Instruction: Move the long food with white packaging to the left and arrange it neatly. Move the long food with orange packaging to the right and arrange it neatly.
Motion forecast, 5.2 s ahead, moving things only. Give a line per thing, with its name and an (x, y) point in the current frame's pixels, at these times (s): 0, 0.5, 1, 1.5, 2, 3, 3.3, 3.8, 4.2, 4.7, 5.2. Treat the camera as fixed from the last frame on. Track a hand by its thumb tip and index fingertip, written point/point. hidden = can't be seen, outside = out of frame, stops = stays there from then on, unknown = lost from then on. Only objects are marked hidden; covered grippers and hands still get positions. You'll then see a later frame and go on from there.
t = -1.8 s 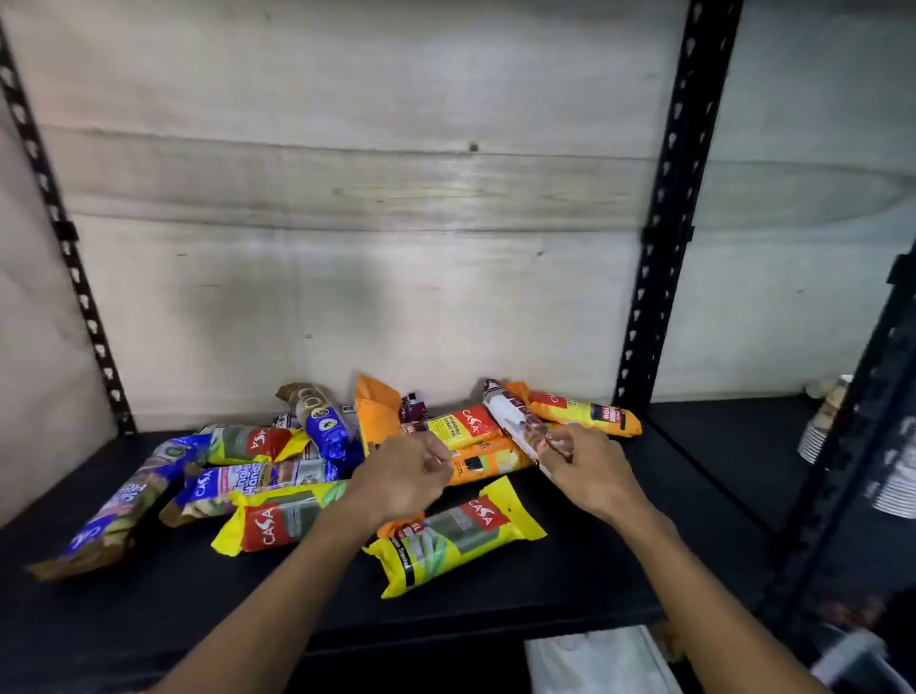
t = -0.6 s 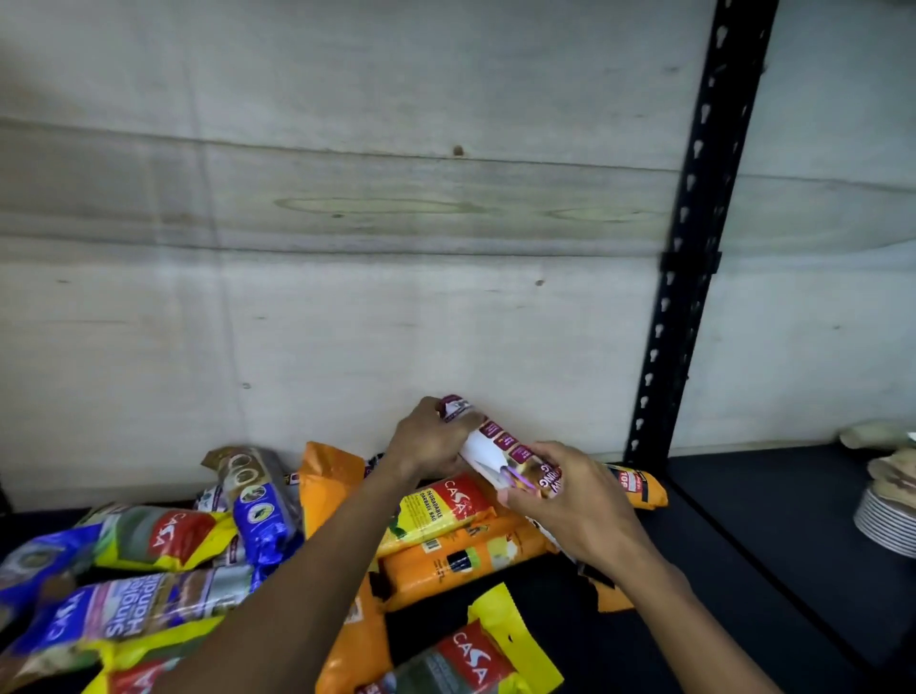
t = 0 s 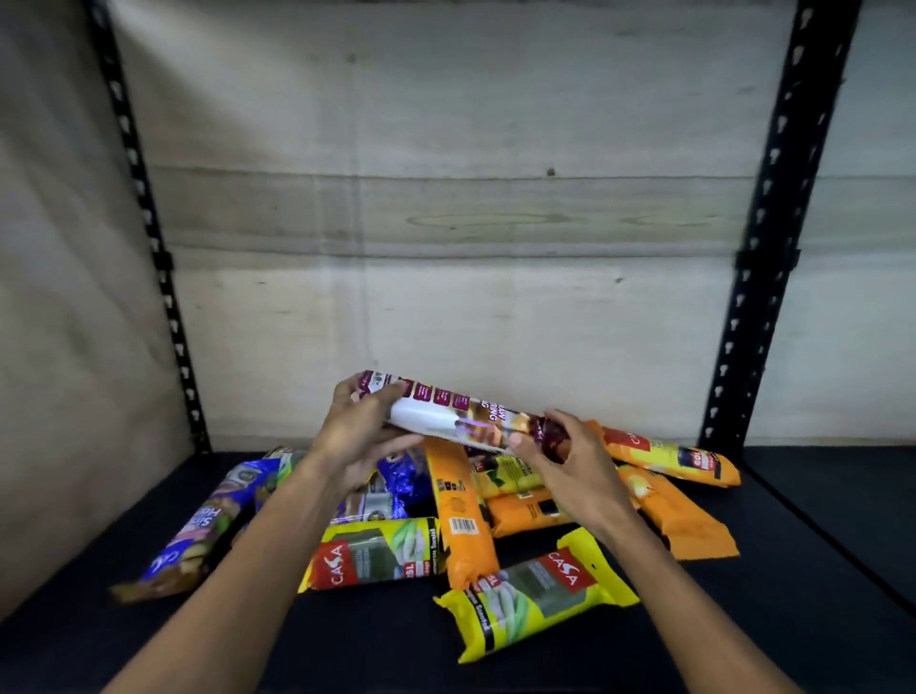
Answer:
white and maroon long packet: (458, 416) (339, 479) (258, 522) (255, 591) (256, 539) stops
orange Casa packet: (461, 515) (461, 515) (461, 515) (452, 505) (457, 484) (572, 437) (707, 475) (787, 553) (793, 546) (806, 544) (817, 555)
left hand: (408, 392)/(378, 380) (300, 507)/(309, 501) (239, 557)/(238, 559) (302, 509)/(266, 508) (458, 501)/(435, 510) (543, 495)/(512, 436) (689, 530)/(645, 471) (798, 634)/(761, 552) (835, 626)/(782, 573) (818, 620)/(785, 572) (633, 531)/(611, 504)
right hand: (514, 437)/(541, 408) (392, 419)/(409, 402) (313, 481)/(319, 455) (430, 447)/(449, 433) (441, 457)/(458, 464) (607, 409)/(609, 413) (727, 433)/(725, 436) (753, 486)/(759, 499) (750, 509)/(761, 498) (751, 501)/(756, 487) (631, 504)/(655, 476)

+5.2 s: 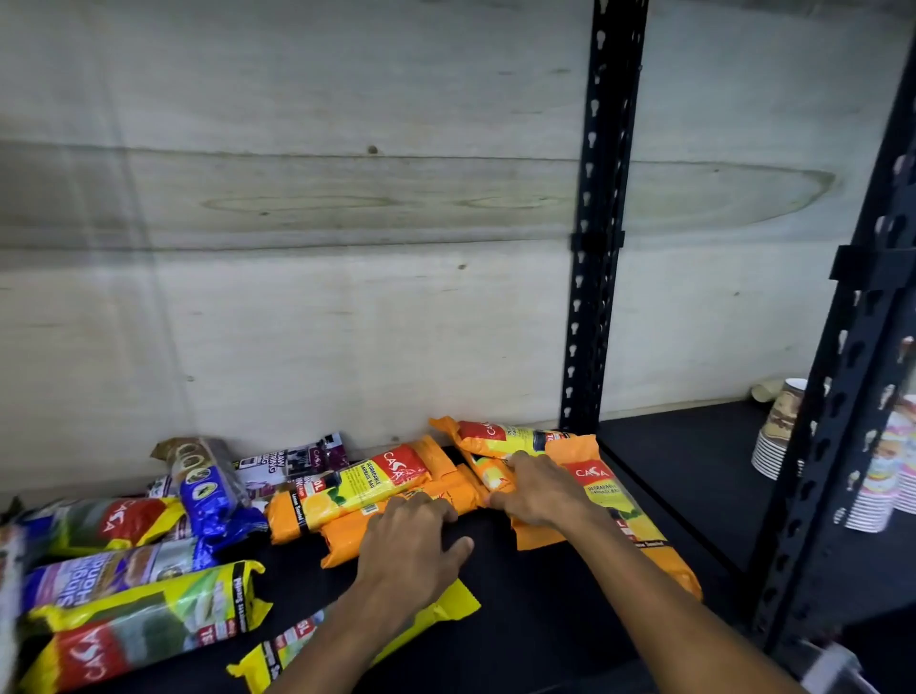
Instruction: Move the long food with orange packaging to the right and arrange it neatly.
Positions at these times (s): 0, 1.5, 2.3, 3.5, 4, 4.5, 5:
orange Casa packet: (512, 494) (563, 486) (553, 526) (579, 551) stops
orange Casa packet: (501, 439) (501, 439) (501, 439) (549, 442) (549, 442) (543, 430) (560, 423)
left hand: (475, 531)/(458, 504) (535, 490)/(533, 440) (562, 535)/(536, 544) (533, 438)/(512, 461) (549, 456)/(519, 455) (532, 441)/(518, 416) (522, 420)/(521, 392)
right hand: (485, 498)/(512, 465) (579, 482)/(576, 466) (534, 444)/(549, 445) (579, 427)/(589, 446) (560, 422)/(575, 431) (570, 411)/(583, 402) (597, 410)/(604, 409)

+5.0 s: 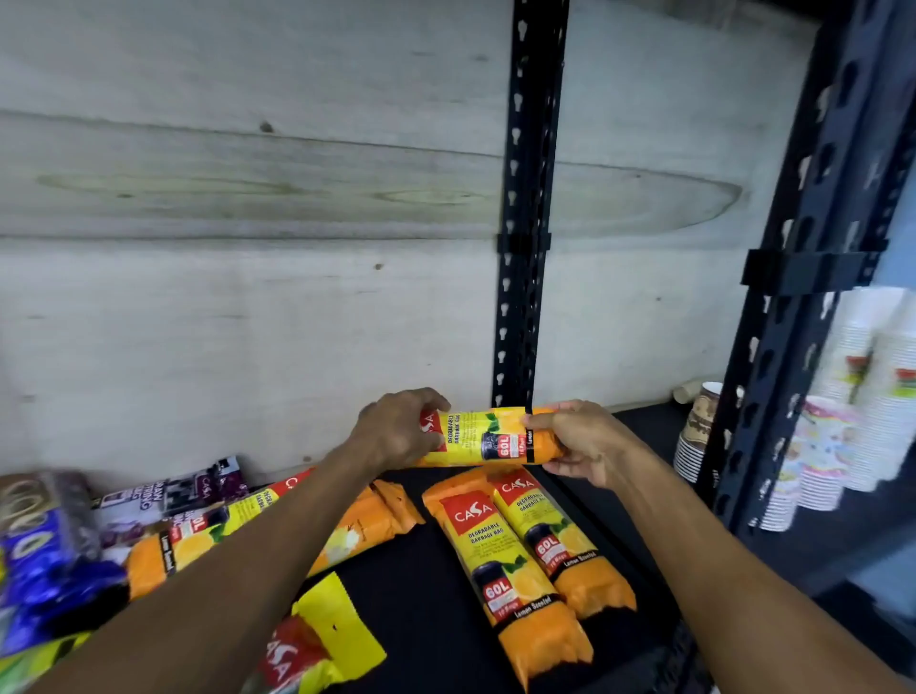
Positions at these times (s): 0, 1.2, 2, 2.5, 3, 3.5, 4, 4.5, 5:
orange Casa packet: (484, 436) (521, 527) stops
orange Casa packet: (215, 527) (261, 514) (257, 518) (261, 519) (266, 532) (284, 537) (332, 542) (327, 558) (328, 526)
orange Casa packet: (355, 527) (296, 556) (316, 543) (361, 534) (382, 511) (398, 517) (414, 546) (415, 577) (415, 577)
yellow Casa packet: (308, 647) (308, 647) (308, 647) (308, 647) (308, 647) (308, 647) (308, 647) outside (260, 693)
left hand: (444, 435)/(444, 403) (239, 541)/(241, 494) (267, 532)/(238, 516) (276, 530)/(236, 515) (290, 530)/(243, 547) (312, 526)/(277, 548) (352, 535)/(326, 516) outside/(298, 634) outside/(275, 646)
right hand: (521, 421)/(530, 419) (346, 497)/(408, 483) (300, 507)/(375, 471) (322, 520)/(378, 464) (362, 483)/(375, 445) (377, 508)/(396, 460) (402, 529)/(422, 525) (333, 521)/(369, 523) (308, 533)/(352, 500)

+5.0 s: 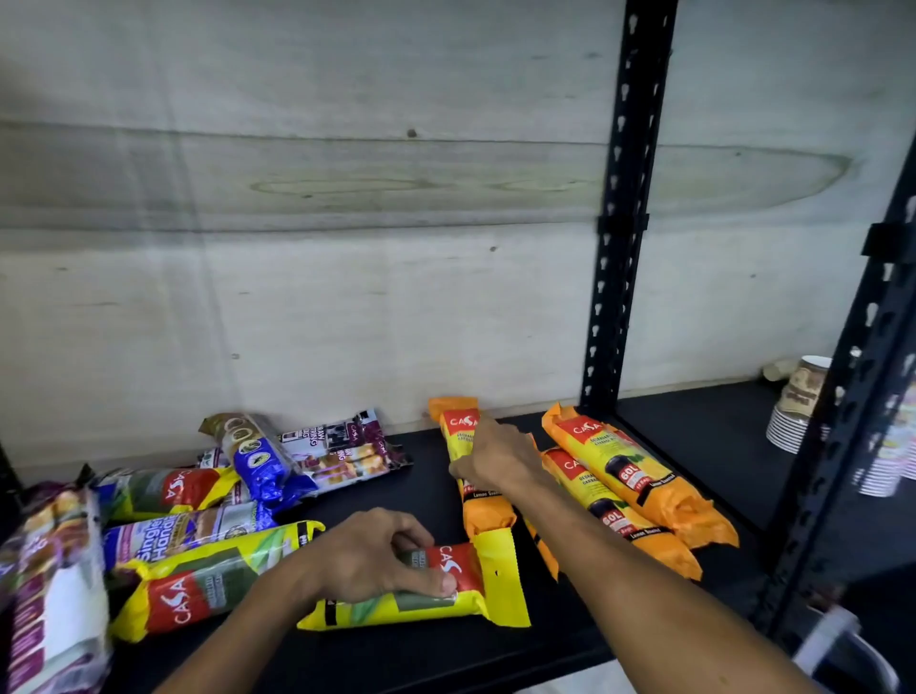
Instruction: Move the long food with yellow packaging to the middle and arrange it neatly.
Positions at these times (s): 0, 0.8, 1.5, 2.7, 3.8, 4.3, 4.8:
orange Casa packet: (469, 461) (554, 468) stops
yellow Casa packet: (415, 587) (416, 561) (435, 562) (467, 515) (447, 489) (461, 552) (470, 537)
yellow Casa packet: (215, 580) (215, 580) (215, 580) (229, 576) (414, 545) (421, 526) (418, 538)
yellow Casa packet: (165, 489) (165, 489) (165, 489) (165, 489) (165, 489) (165, 489) (186, 488)
left hand: (457, 579)/(441, 543) (412, 557)/(398, 524) (425, 540)/(410, 543) (208, 553)/(184, 548) (389, 520)/(373, 497) (364, 474)/(357, 470) (182, 490)/(201, 458)
right hand: (451, 466)/(480, 444) (460, 494)/(499, 517) (437, 498)/(458, 490) (249, 568)/(278, 516) (430, 506)/(451, 525) (406, 486)/(421, 474) (366, 503)/(389, 463)

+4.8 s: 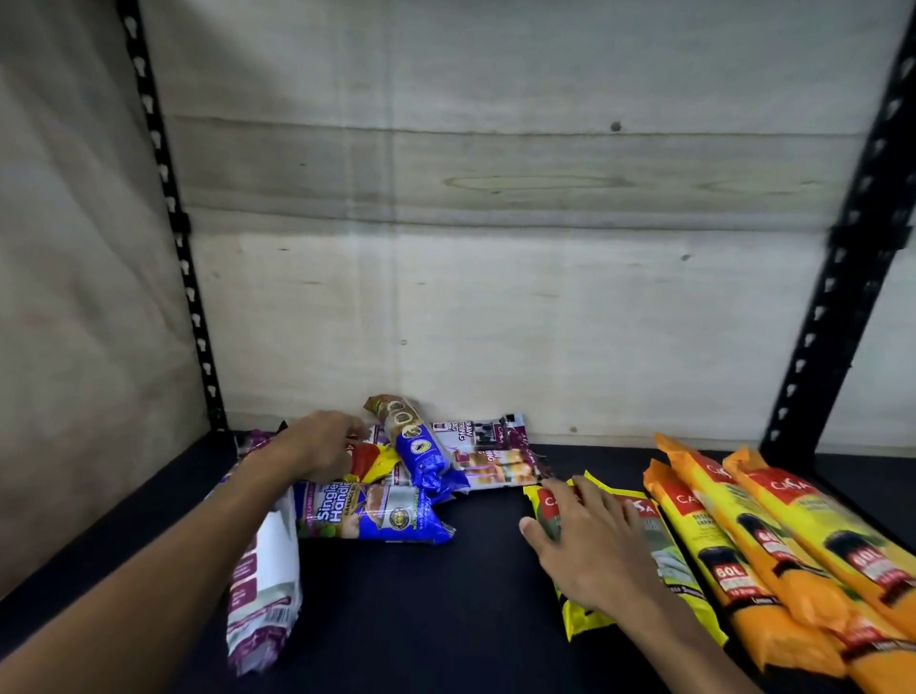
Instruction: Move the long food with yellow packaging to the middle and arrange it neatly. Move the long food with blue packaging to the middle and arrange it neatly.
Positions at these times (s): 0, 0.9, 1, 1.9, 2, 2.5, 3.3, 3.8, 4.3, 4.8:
yellow Casa packet: (355, 458) (352, 431) (337, 406) (595, 482) (599, 489) (619, 509) (633, 510) stops
blue and brown packet: (369, 512) (369, 512) (369, 512) (369, 512) (369, 512) (369, 512) (382, 514) (373, 522) (381, 547) (426, 579)
blue and brown packet: (415, 446) (415, 446) (415, 446) (415, 446) (415, 446) (415, 446) (412, 446) (405, 425) (472, 478) (523, 596)
left hand: (354, 460)/(368, 433) (351, 449)/(361, 400) (348, 428)/(343, 376) (613, 430)/(557, 437) (614, 439)/(564, 450) (593, 498)/(571, 509) (377, 488)/(368, 468) (390, 481)/(388, 486) (405, 507)/(404, 501) (450, 557)/(438, 520)
right hand: (523, 513)/(544, 475) (522, 518)/(543, 476) (522, 517)/(544, 476) (607, 522)/(603, 504) (619, 524)/(612, 518) (631, 505)/(633, 528) (436, 437)/(460, 436) (402, 436)/(427, 450) (450, 452)/(473, 470) (496, 535)/(501, 544)

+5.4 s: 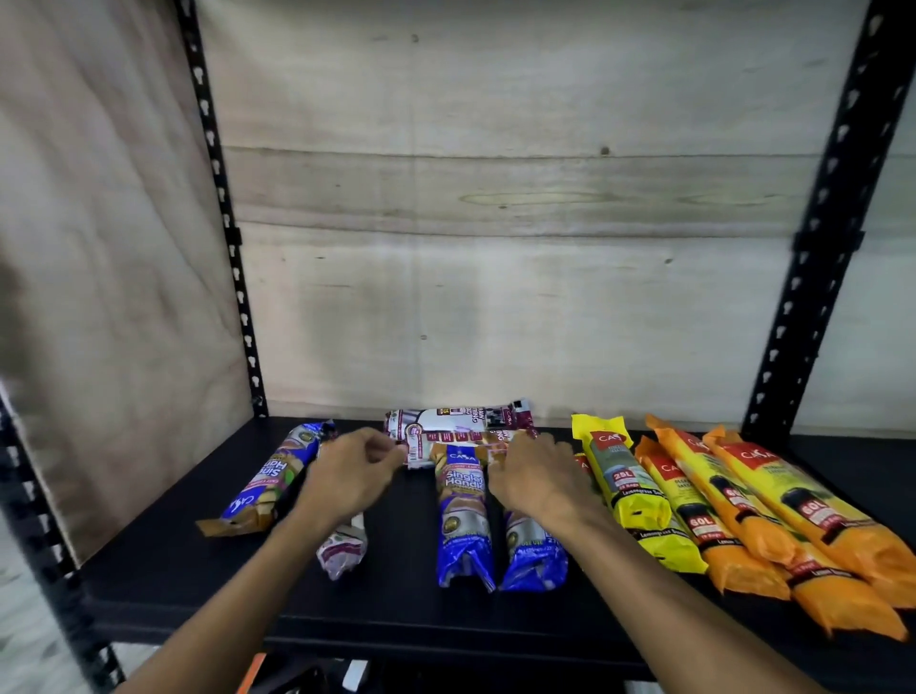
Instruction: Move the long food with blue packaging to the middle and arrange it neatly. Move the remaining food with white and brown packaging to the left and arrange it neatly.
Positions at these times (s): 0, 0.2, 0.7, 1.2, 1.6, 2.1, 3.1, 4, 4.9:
blue and brown packet: (272, 482) (289, 453) (281, 466) (269, 457) (252, 427) (378, 417) (499, 489) (513, 492) (513, 492)
left hand: (404, 445)/(394, 446) (318, 458)/(298, 447) (288, 490)/(263, 461) (278, 474)/(243, 438) (267, 428)/(250, 420) (354, 410)/(346, 382) (462, 467)/(464, 467) (441, 436)/(436, 444) (418, 423)/(422, 427)
right hand: (495, 463)/(518, 450) (448, 469)/(478, 444) (442, 478)/(466, 451) (444, 477)/(468, 452) (445, 477)/(468, 452) (450, 406)/(441, 398) (478, 460)/(531, 461) (523, 400)/(535, 426) (514, 373)/(523, 411)

